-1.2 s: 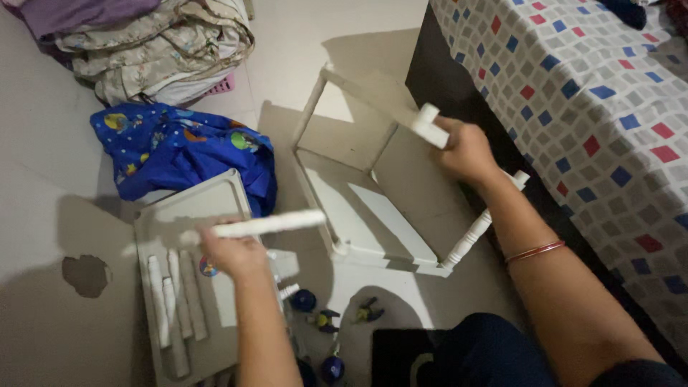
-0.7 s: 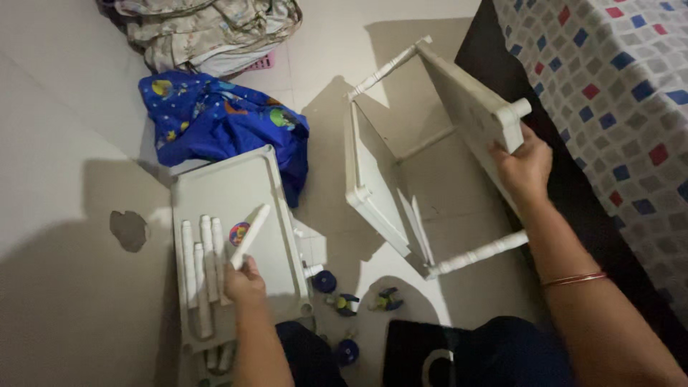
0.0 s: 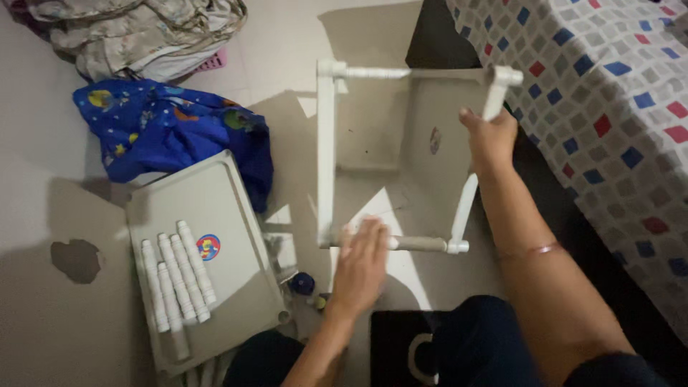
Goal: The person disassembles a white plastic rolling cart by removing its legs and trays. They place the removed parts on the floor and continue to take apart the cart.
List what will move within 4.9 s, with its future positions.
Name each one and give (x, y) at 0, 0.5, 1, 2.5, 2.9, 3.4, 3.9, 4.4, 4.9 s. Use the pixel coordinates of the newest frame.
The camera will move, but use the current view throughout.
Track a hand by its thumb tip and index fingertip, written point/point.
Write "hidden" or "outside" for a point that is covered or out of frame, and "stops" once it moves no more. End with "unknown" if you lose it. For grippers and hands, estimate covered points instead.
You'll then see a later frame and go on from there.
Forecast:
white plastic cart frame with two trays: (400, 156) (394, 133) (376, 135) (381, 150) (391, 152) (407, 149) (403, 146) (393, 143) (389, 145)
white plastic cart leg: (396, 244) (381, 198) (375, 185) (426, 180) (410, 174) (423, 170) (413, 174) (396, 178) (395, 181)
left hand: (378, 253)/(380, 228) (402, 200)/(402, 198) (391, 195)/(389, 187) (284, 174)/(287, 152) (320, 180)/(288, 134) (349, 218)/(320, 189) (413, 211)/(427, 179) (442, 182)/(438, 183) (433, 193)/(433, 187)
right hand: (462, 115)/(470, 114) (434, 183)/(460, 145) (429, 163)/(450, 128) (382, 181)/(384, 167) (416, 184)/(412, 163) (464, 189)/(508, 142) (460, 199)/(496, 183) (467, 179)/(479, 191) (481, 174)/(475, 181)

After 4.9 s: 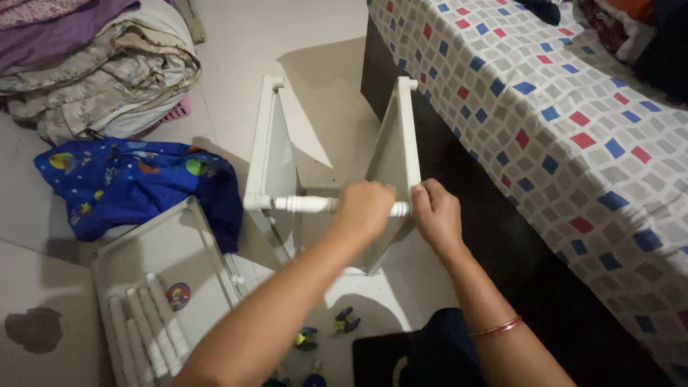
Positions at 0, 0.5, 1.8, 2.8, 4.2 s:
white plastic cart frame with two trays: (333, 172) (331, 175) (345, 180) (315, 196) (336, 176)
white plastic cart leg: (340, 205) (337, 226) (168, 335) stops
left hand: (381, 211)/(380, 205) (367, 248)/(362, 243) (290, 271)/(270, 254) (293, 210)/(264, 194) (386, 227)/(384, 226)
right hand: (418, 189)/(416, 195) (421, 198)/(418, 204) (428, 179)/(426, 187) (398, 221)/(400, 216) (401, 207)/(402, 211)

